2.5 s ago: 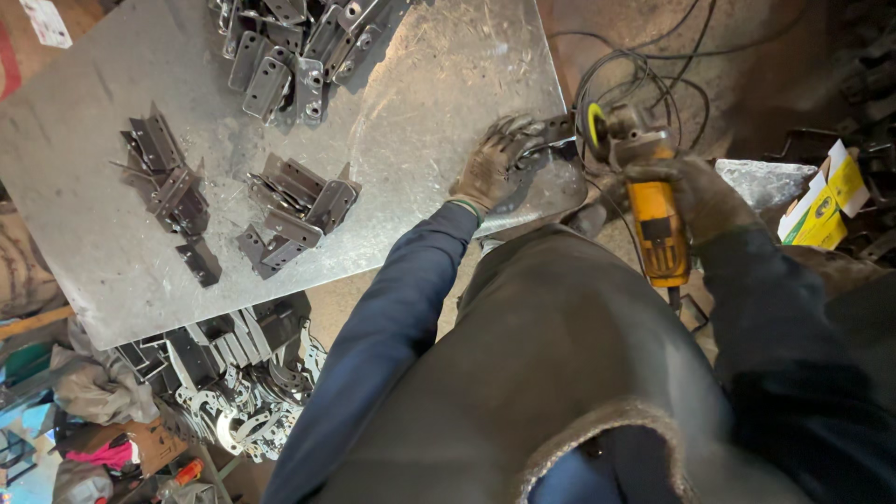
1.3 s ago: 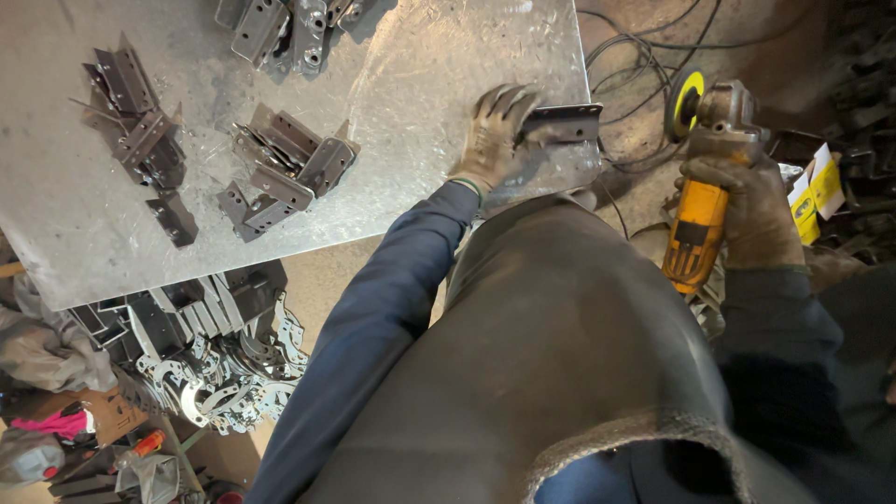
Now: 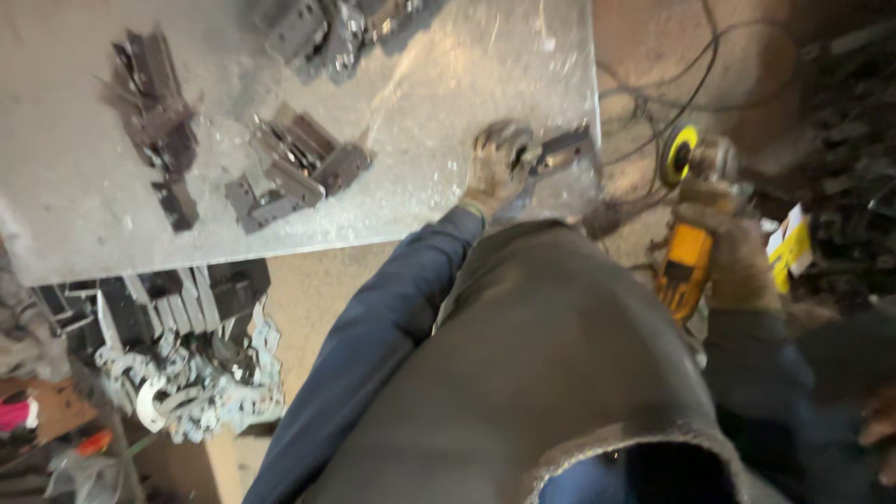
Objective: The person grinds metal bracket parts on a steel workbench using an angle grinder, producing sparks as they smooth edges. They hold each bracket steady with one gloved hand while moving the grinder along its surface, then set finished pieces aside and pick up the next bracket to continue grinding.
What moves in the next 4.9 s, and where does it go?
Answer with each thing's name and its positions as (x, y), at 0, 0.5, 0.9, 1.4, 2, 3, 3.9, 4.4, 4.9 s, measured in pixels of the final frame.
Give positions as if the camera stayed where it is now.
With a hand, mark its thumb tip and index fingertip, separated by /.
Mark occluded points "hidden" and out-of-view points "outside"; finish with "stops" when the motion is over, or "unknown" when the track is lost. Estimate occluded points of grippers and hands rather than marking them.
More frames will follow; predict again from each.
yellow angle grinder: (696, 224) (696, 222) (692, 217) (685, 220) (678, 216) (639, 191) (587, 153) (582, 135) (546, 67)
dark steel angle bracket: (559, 150) (549, 129) (546, 122) (542, 121) (523, 122) (452, 153) (304, 179) (295, 180) (295, 180)
left hand: (535, 156)/(527, 140) (541, 173)/(542, 121) (529, 137)/(532, 117) (525, 131)/(528, 111) (495, 109)/(511, 127) (446, 156)/(447, 144) (271, 173)/(280, 165) (452, 192)/(448, 172) (596, 168)/(585, 123)
right hand: (688, 214)/(684, 192) (684, 209)/(688, 186) (677, 203)/(680, 189) (666, 204)/(675, 184) (664, 202)/(666, 189) (608, 153)/(612, 131) (547, 109)/(549, 84) (538, 101)/(541, 74) (505, 98)/(507, 55)

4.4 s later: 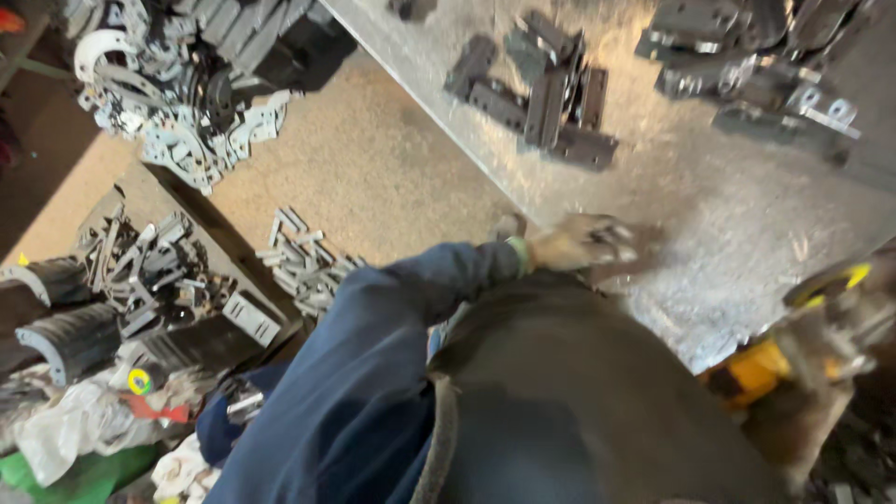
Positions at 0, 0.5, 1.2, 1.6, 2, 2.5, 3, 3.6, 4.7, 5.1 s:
yellow angle grinder: (784, 353) (843, 300) (833, 307) (798, 307) (722, 332) (699, 384) (722, 430) (753, 475) (729, 438) (729, 430)
dark steel angle bracket: (407, 7) (407, 7) (407, 7) (407, 7) (484, 78) (572, 160) (653, 234) (715, 318) (712, 306) (711, 307)
left hand: (619, 255)/(629, 237) (753, 374)/(767, 332) (730, 362)/(764, 313) (666, 281)/(692, 256) (604, 72)/(604, 39) (721, 131)/(729, 108) (658, 237)/(673, 230) (692, 320)/(726, 306) (692, 308)/(717, 301) (686, 310)/(716, 304)
right hand: (791, 301)/(807, 284) (827, 301)/(862, 277) (845, 302)/(833, 288) (807, 290)/(801, 277) (720, 324)/(738, 325) (713, 360)/(742, 365) (717, 419)/(746, 416) (746, 462)/(794, 457) (728, 424)/(732, 408) (729, 416)/(732, 399)

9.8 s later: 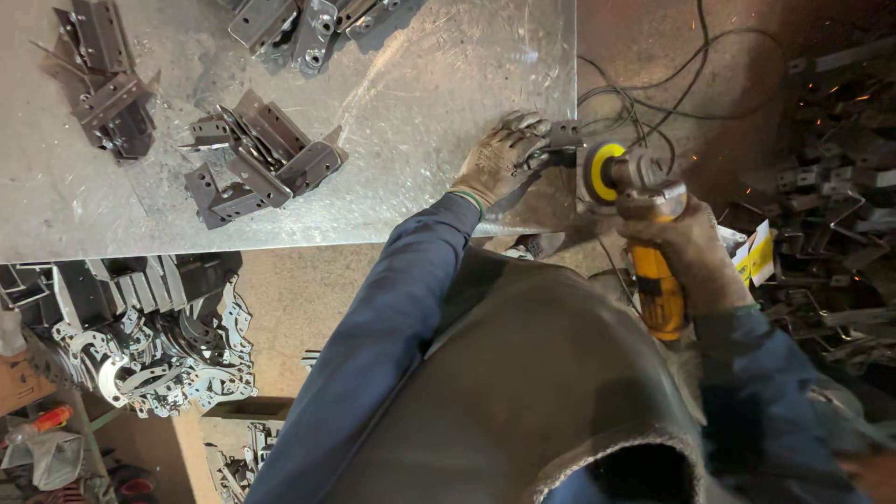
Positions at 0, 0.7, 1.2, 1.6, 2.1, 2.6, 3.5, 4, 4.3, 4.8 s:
yellow angle grinder: (650, 235) (650, 234) (651, 224) (650, 209) (658, 210) (661, 204) (654, 211) (652, 210) (645, 214) (643, 220)
right hand: (624, 226)/(628, 196) (624, 223)/(628, 196) (626, 209)/(629, 190) (629, 199)/(631, 176) (636, 201)/(640, 176) (627, 192)/(639, 151) (635, 191)/(626, 174) (634, 193)/(626, 175) (630, 205)/(621, 190) (633, 205)/(619, 192)

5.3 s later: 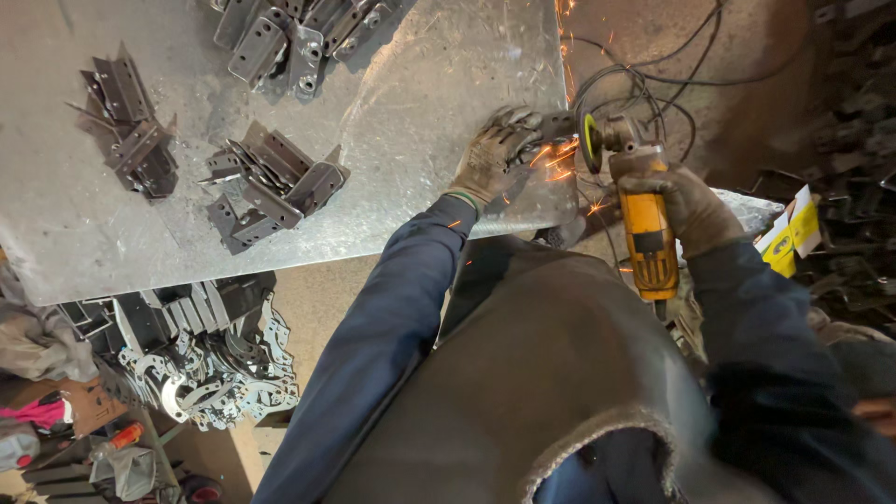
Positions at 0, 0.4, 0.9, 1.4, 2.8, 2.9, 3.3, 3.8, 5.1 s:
yellow angle grinder: (641, 202) (660, 196) (645, 203) (660, 185) (659, 188) (652, 192) (643, 199) (647, 203) (661, 165)
right hand: (635, 182)/(614, 175) (627, 184)/(629, 160) (628, 182)/(618, 169) (625, 180)/(623, 149) (634, 177)/(629, 158) (634, 188)/(622, 174) (630, 179)/(617, 167) (638, 182)/(625, 172) (626, 176)/(632, 138)

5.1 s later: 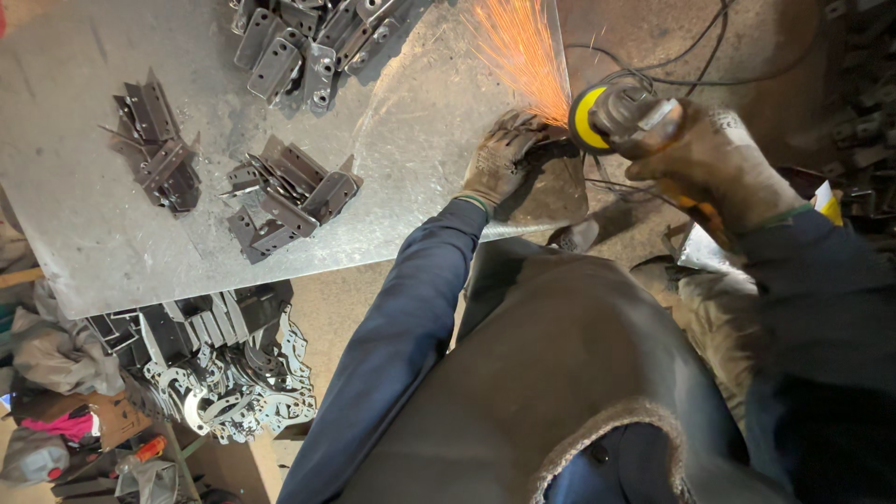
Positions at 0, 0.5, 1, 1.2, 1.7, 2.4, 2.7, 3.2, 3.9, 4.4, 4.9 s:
yellow angle grinder: (669, 161) (665, 142) (672, 140) (661, 143) (683, 175) (659, 191) (652, 191) (651, 192) (676, 207) (685, 228) (669, 202)
dark steel angle bracket: (552, 134) (554, 131) (556, 132) (550, 135) (553, 133) (556, 134) (554, 137) (553, 139) (557, 132) (560, 154) (551, 153)
left hand: (535, 157)/(543, 130) (541, 157)/(544, 124) (543, 164)/(545, 124) (542, 165)/(543, 130) (536, 157)/(542, 133) (539, 161)/(543, 131) (539, 159)/(545, 131) (536, 164)/(541, 135) (546, 161)/(551, 132) (548, 175)/(554, 136) (571, 254)/(582, 233)
right hand: (634, 173)/(639, 135) (641, 178)/(645, 147) (654, 175)/(642, 136) (644, 177)/(635, 147) (653, 174)/(651, 143) (657, 192)/(632, 180) (639, 185)/(626, 171) (635, 181)/(620, 171) (663, 190)/(657, 176) (675, 203)/(678, 187) (673, 173)/(687, 143)

